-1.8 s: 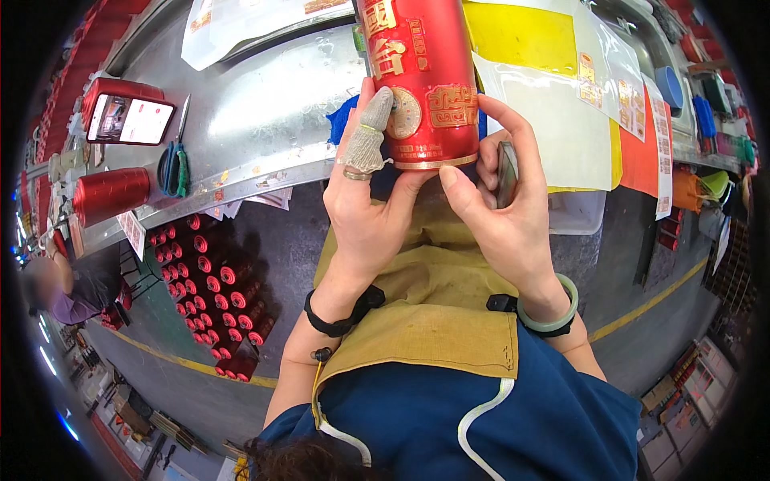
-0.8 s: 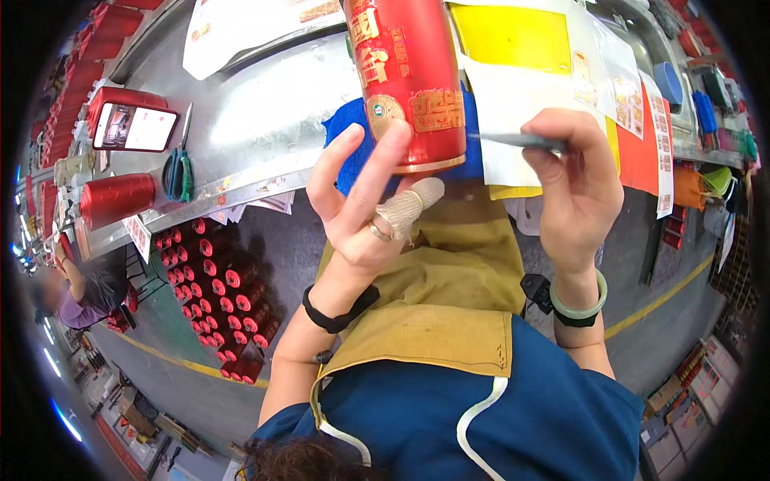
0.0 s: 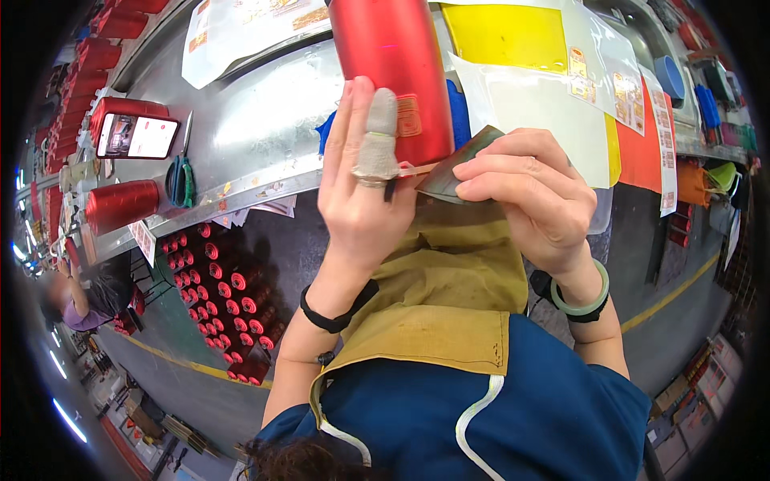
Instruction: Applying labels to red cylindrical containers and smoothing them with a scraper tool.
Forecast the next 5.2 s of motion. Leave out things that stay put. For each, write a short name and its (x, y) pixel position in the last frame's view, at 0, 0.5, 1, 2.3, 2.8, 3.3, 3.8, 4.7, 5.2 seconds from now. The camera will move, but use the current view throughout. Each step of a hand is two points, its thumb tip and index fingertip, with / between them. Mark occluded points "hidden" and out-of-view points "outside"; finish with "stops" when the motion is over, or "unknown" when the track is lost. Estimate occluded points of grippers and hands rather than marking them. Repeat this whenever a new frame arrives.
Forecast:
red bottle with gold lettering: (392, 67) (389, 65) (388, 65) (371, 77) (397, 70) (383, 80) (392, 86) (401, 78) (401, 78)
dark flat scraper: (460, 167) (458, 168) (455, 168) (454, 188) (659, 128) hidden hidden (456, 29) (464, 21)
gold square label decal: hidden hidden hidden hidden hidden (641, 84) (613, 28) (388, 42) (400, 48)
left hand: (413, 152)/(380, 89) (402, 153)/(398, 89) (405, 159)/(372, 94) (403, 164)/(329, 102) (414, 159)/(373, 67) (411, 166)/(339, 87) (416, 168)/(345, 83) (408, 75)/(358, 36) (411, 72)/(359, 37)
right hand: (488, 196)/(471, 183) (489, 198)/(469, 182) (487, 200)/(465, 181) (486, 202)/(468, 194) (634, 113)/(649, 105) (644, 84)/(650, 89) (617, 36)/(621, 36) (399, 31)/(420, 23) (388, 24)/(432, 15)

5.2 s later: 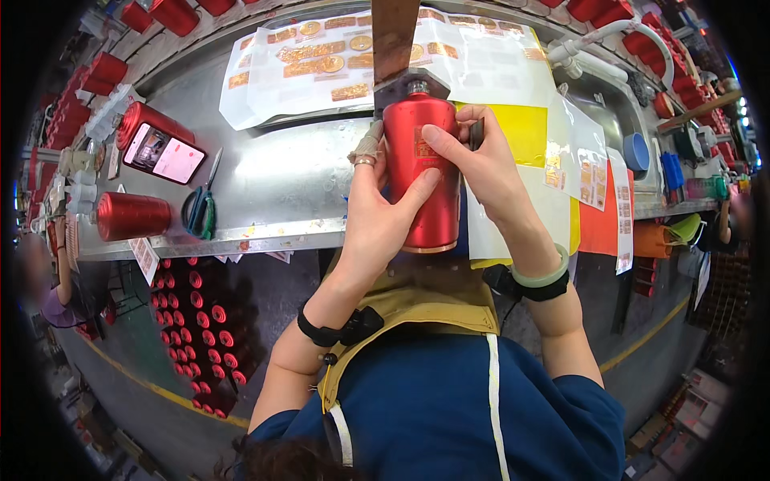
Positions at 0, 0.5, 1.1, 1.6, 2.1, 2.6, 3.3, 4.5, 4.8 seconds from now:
dark flat scraper: (476, 132) (479, 136) (478, 137) (464, 206) (452, 226) (451, 225) (478, 133) stops
left hand: (435, 172)/(393, 128) (403, 153)/(391, 124) (436, 180)/(392, 130) (420, 168)/(390, 126) (421, 173)/(389, 128) (420, 171)/(390, 126) (429, 174)/(394, 127) (422, 167)/(394, 127) (433, 178)/(390, 129)
right hand: (423, 129)/(452, 119) (434, 121)/(449, 121) (428, 130)/(451, 121) (464, 186)/(461, 163) (449, 208)/(447, 189) (449, 209)/(448, 189) (433, 130)/(445, 136) stops

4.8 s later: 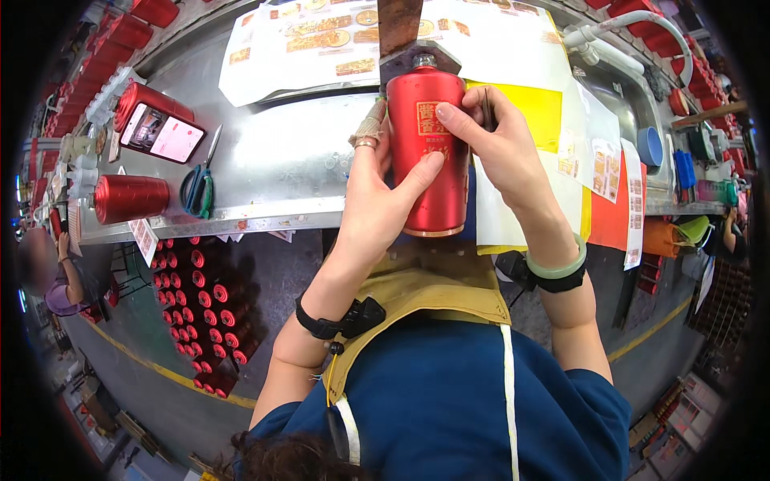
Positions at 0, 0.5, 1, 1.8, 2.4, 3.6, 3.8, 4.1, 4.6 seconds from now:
red bottle with gold lettering: (430, 150) (431, 148) (430, 150) (428, 148) (434, 148) (437, 148) (436, 149) (436, 149) (449, 197)
dark flat scraper: (487, 111) (489, 110) (499, 67) (461, 139) (430, 200) (540, 76) (566, 175) hidden hidden
gold square label decal: (433, 127) (435, 125) (446, 126) (446, 126) (446, 126) (446, 126) (446, 126) (446, 126) (477, 163)
left hand: (440, 156)/(396, 104) (441, 153)/(398, 106) (403, 125)/(378, 94) (403, 88)/(402, 70) (315, 115)/(393, 114) (449, 186)/(444, 109) (443, 198)/(445, 118) (394, 210)/(400, 115) (379, 94)/(390, 84)
right hand: (437, 109)/(456, 111) (446, 102)/(461, 107) (500, 88)/(477, 55) (470, 194)/(453, 175) (457, 184)/(438, 176) (549, 72)/(544, 48) (515, 172)/(538, 131) (438, 245)/(488, 153) (466, 307)/(484, 160)

